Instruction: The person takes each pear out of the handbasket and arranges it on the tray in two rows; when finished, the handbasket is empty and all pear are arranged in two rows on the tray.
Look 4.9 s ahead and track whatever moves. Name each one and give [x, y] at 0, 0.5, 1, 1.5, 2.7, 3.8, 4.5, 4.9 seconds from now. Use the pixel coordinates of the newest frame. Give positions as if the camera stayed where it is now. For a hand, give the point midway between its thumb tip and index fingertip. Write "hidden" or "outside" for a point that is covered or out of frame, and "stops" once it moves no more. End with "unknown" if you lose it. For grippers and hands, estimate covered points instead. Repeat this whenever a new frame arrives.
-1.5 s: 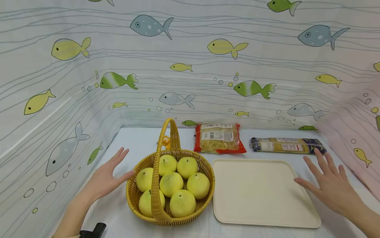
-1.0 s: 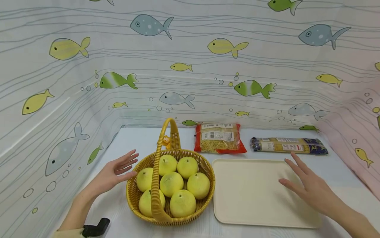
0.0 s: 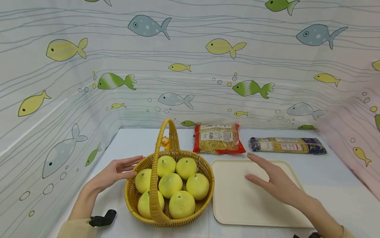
right hand: [244, 165] [212, 169] [194, 176] [193, 181] [191, 187] stops

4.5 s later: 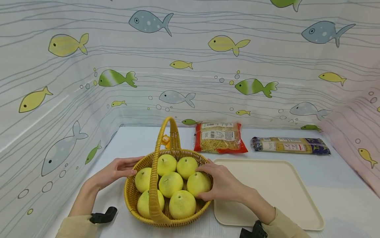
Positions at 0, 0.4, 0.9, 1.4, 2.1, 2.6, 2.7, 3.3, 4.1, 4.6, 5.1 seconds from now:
yellow pear: [198, 185] [198, 185] [199, 184] [199, 182] [199, 180] [200, 178] [201, 176] [207, 169] [214, 163] [219, 159] [223, 157]
right hand: [192, 185] [193, 185] [194, 183] [194, 181] [193, 180] [196, 178] [197, 176] [202, 169] [209, 163] [216, 158] [219, 156]

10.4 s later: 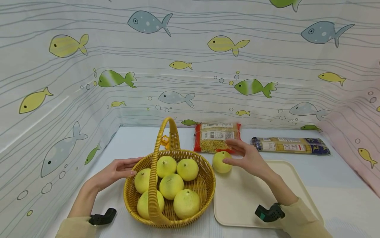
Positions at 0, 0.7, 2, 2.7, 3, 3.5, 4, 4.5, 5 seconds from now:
right hand: [222, 151] [213, 157] [188, 185] [183, 198] [182, 201] stops

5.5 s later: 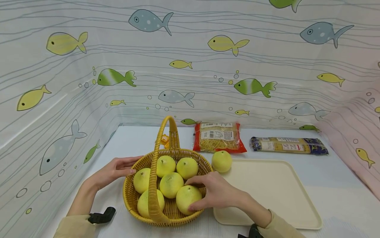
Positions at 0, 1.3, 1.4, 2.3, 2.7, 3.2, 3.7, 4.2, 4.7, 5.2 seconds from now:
yellow pear: [189, 200] [188, 195] [189, 193] [199, 179] [206, 175] [214, 169] [219, 166] [225, 162] [230, 159] [234, 157]
right hand: [183, 200] [183, 194] [184, 192] [196, 179] [202, 174] [210, 168] [216, 165] [222, 160] [226, 156] [229, 155]

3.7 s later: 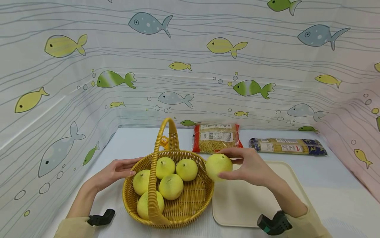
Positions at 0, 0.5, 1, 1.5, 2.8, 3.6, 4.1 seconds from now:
yellow pear: [219, 167] [224, 163] [230, 160] [234, 158] [240, 160] stops
right hand: [215, 166] [221, 161] [225, 157] [229, 156] [236, 157] [236, 160] [236, 161]

